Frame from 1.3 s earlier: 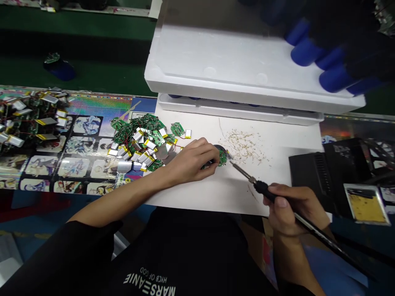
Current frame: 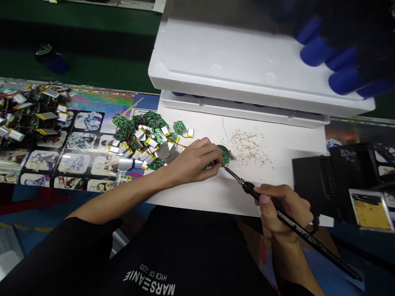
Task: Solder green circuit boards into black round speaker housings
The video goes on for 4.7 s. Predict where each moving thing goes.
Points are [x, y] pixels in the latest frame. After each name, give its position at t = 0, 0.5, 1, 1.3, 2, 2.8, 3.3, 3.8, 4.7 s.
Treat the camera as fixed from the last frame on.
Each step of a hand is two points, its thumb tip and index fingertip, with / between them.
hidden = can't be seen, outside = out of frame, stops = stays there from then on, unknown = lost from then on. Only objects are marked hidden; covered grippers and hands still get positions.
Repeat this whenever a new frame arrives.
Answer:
black soldering iron: [278, 212] [285, 211] [296, 194] [295, 192] [275, 186] [275, 188] [271, 178] [280, 181] [285, 190]
round black and blue speaker housing: [222, 154] [223, 153] [222, 153] [223, 153] [221, 154] [224, 161] [111, 45] [100, 66] [100, 66]
green circuit board: [225, 157] [225, 157] [225, 158] [225, 158] [226, 159] [231, 168] [91, 14] [92, 28] [92, 50]
round black and blue speaker housing: [317, 49] [317, 49] [317, 49] [317, 49] [317, 49] [317, 49] [317, 49] [317, 49] [263, 143]
left hand: [220, 162]/[220, 165] [219, 162]/[220, 165] [219, 162]/[220, 165] [219, 162]/[220, 165] [219, 169]/[217, 158] [218, 176]/[211, 164] [128, 61]/[103, 57] [159, 13]/[151, 12] [255, 152]/[255, 141]
right hand: [259, 191]/[255, 190] [272, 191]/[265, 189] [291, 181]/[287, 180] [289, 178]/[283, 177] [268, 175]/[266, 174] [266, 173]/[264, 171] [262, 172]/[268, 164] [270, 175]/[265, 162] [274, 175]/[271, 167]

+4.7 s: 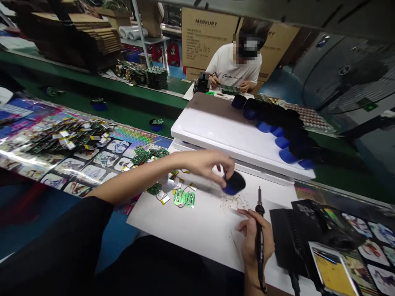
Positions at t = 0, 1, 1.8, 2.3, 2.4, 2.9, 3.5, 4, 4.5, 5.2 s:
black soldering iron: [259, 234] [253, 227] [244, 203] [244, 214] [237, 211] [222, 204] [233, 203] [227, 199] stops
round black and blue speaker housing: [233, 183] [209, 208] [209, 208] [210, 193] [209, 193] [209, 191] stops
green circuit board: hidden [193, 164] [224, 187] [226, 203] [221, 200] [208, 194] stops
left hand: [228, 188]/[228, 180] [196, 168]/[194, 161] [211, 204]/[220, 177] [204, 203]/[218, 178] [202, 198]/[214, 176] [202, 195]/[205, 195] [208, 191]/[206, 193] stops
right hand: [249, 218]/[248, 211] [229, 210]/[246, 208] [218, 197]/[236, 187] [223, 213]/[234, 198] [217, 210]/[226, 195] [210, 204]/[210, 190] [215, 200]/[220, 190] [211, 193]/[216, 186] stops

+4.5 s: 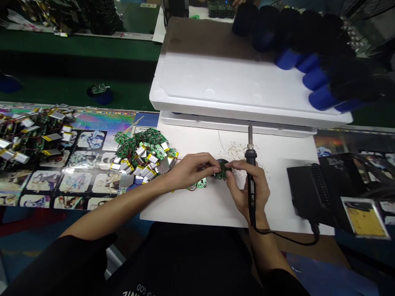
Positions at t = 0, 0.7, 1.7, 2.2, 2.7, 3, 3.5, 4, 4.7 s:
black soldering iron: [251, 177] [248, 178] [254, 184] [290, 193] [278, 201] [275, 199] [274, 200] [283, 198] [247, 182]
right hand: [226, 174]/[232, 165] [226, 173]/[231, 165] [234, 180]/[237, 172] [272, 184]/[274, 176] [258, 193]/[259, 187] [255, 191]/[254, 188] [253, 193]/[253, 190] [269, 188]/[273, 182] [226, 180]/[231, 170]

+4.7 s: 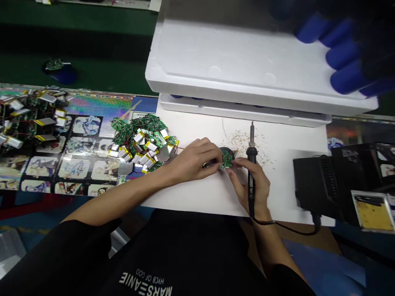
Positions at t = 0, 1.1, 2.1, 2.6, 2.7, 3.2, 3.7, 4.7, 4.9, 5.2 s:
black soldering iron: [251, 173] [259, 179] [274, 219] [274, 217] [274, 217] [275, 217] [276, 218] [291, 184] [278, 190] [275, 193]
right hand: [228, 170]/[235, 160] [245, 175]/[243, 162] [255, 196]/[254, 195] [256, 196]/[254, 196] [255, 196]/[254, 196] [257, 195]/[254, 196] [257, 198]/[256, 198] [282, 170]/[285, 168] [268, 174]/[269, 172] [262, 177]/[262, 174]

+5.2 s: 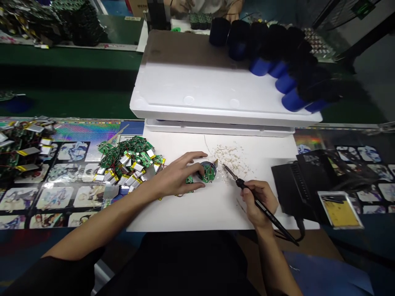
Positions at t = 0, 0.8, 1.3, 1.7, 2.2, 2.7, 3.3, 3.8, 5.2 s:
black soldering iron: [257, 201] [255, 201] [251, 194] [250, 191] [251, 186] [257, 188] [261, 196] [262, 198] [272, 190]
round black and blue speaker housing: [207, 171] [199, 160] [49, 75] [72, 104] stops
green circuit board: [209, 174] [200, 163] [32, 62] [48, 80] [65, 100] stops
round black and blue speaker housing: [261, 62] [261, 62] [261, 62] [261, 62] [261, 62] [245, 145] [214, 185] [214, 185] [210, 180]
green circuit board: hidden [187, 186] [187, 186] [187, 186] [187, 186] [187, 186] [187, 186] [186, 185] [244, 176]
left hand: [203, 183]/[202, 176] [196, 171]/[189, 165] [94, 93]/[76, 97] [124, 95]/[109, 80] [255, 79]/[263, 55] [238, 154]/[235, 147] [172, 164]/[175, 162] [190, 187]/[187, 179] [212, 193]/[216, 172]
right hand: [244, 187]/[244, 184] [243, 186]/[244, 183] [243, 187]/[245, 180] [246, 186]/[244, 180] [248, 183]/[247, 175] [247, 181]/[253, 173] [247, 185]/[252, 175] [250, 190]/[247, 182] [238, 185]/[262, 173]

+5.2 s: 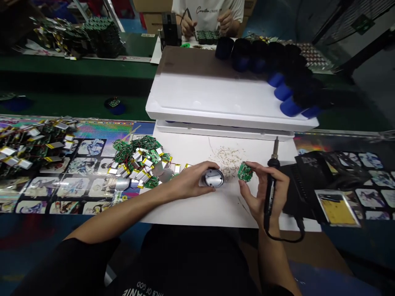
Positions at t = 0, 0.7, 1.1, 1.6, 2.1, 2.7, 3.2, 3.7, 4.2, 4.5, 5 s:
black soldering iron: [270, 185] [222, 178] [223, 178] [233, 177] [231, 174] [234, 176] [256, 178] [248, 181] stops
round black and blue speaker housing: [213, 178] [206, 167] [207, 167] stops
green circuit board: [245, 172] [207, 171] [206, 171] [208, 170] stops
left hand: [214, 189]/[220, 170] [209, 160]/[208, 160] [208, 163]/[207, 164] [209, 168]/[209, 170] [210, 171]/[209, 171] [203, 168]/[204, 171] [201, 170]/[202, 174] stops
right hand: [239, 181]/[261, 170] [209, 178]/[209, 167] [209, 178]/[209, 168] [214, 175]/[219, 165] [213, 172]/[216, 164] [218, 176]/[219, 168] [241, 170]/[246, 163] [235, 178]/[237, 175] stops

